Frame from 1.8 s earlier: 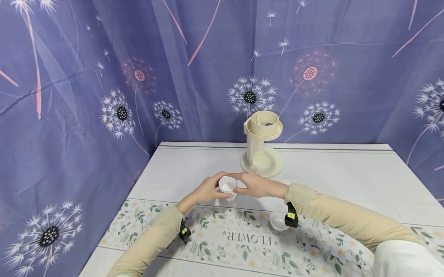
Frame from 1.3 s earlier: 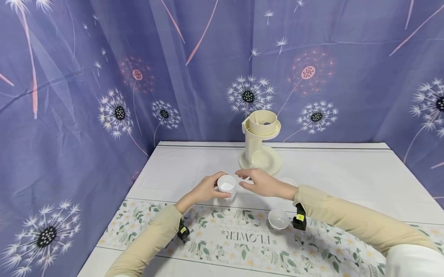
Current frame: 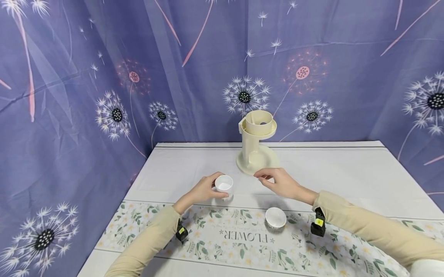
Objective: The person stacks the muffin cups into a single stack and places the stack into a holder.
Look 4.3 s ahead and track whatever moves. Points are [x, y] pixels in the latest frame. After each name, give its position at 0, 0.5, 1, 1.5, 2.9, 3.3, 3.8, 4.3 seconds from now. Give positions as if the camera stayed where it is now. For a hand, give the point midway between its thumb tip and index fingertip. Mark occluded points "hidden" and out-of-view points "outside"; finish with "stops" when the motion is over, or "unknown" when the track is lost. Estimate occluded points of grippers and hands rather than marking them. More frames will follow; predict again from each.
white muffin cup: [283, 184] [283, 184] [283, 184] [283, 184] [278, 181] [274, 179] [269, 179] [263, 177]
right hand: [259, 178] [272, 177] [284, 178] [288, 181] [277, 179] [273, 178] [268, 177] [262, 176]

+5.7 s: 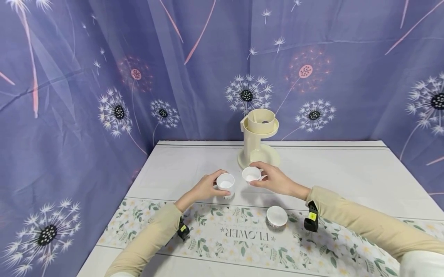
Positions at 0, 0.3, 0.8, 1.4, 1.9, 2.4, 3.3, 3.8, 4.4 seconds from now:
white muffin cup: [252, 175] [249, 175] [242, 175] [236, 173] [227, 176] [225, 180] hidden hidden hidden
right hand: [252, 174] [250, 173] [244, 174] [238, 172] [229, 174] [229, 178] [243, 175] [253, 179] [263, 184]

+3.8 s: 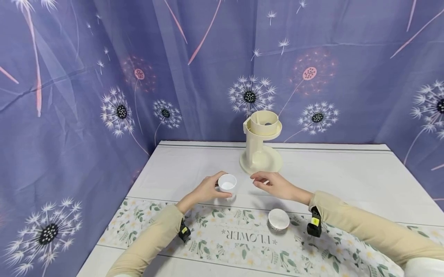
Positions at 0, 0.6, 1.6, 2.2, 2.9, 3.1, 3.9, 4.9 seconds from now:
white muffin cup: [278, 220] [278, 220] [278, 220] [278, 220] [278, 219] [277, 217] [272, 212] [268, 204]
right hand: [255, 181] [266, 187] [271, 197] [274, 210] [276, 217] [276, 217] [270, 211] [266, 203]

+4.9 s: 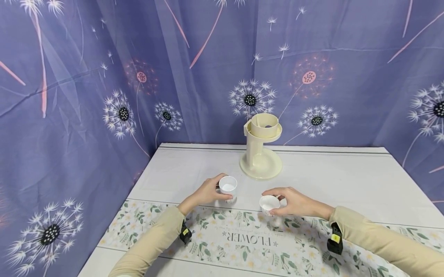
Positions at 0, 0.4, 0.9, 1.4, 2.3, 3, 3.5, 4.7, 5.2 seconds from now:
white muffin cup: [269, 205] [268, 204] [266, 201] [261, 199] [253, 192] [250, 187] [250, 186] [244, 180] [240, 179]
right hand: [268, 203] [267, 202] [265, 199] [261, 198] [254, 190] [252, 186] [251, 185] [245, 178] [242, 178]

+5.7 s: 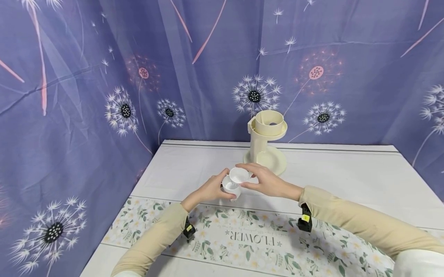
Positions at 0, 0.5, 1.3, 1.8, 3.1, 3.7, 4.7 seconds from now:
white muffin cup: [239, 177] [233, 179] [231, 182] [231, 183] hidden hidden hidden
right hand: [241, 176] [235, 177] [232, 181] [233, 181] [236, 181] [237, 187] [239, 191]

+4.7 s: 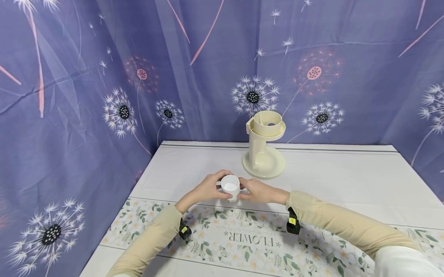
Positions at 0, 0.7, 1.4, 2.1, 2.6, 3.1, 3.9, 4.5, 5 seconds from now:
stack of white muffin cups: [230, 187] [237, 185] [242, 182] [247, 178] [247, 175] [248, 172] [254, 169] [258, 167] [261, 163]
left hand: [236, 187] [242, 186] [246, 181] [249, 177] [249, 175] [250, 172] [256, 167] [258, 165] [261, 161]
right hand: [238, 191] [243, 193] [247, 189] [251, 184] [251, 180] [253, 176] [259, 173] [262, 171] [265, 167]

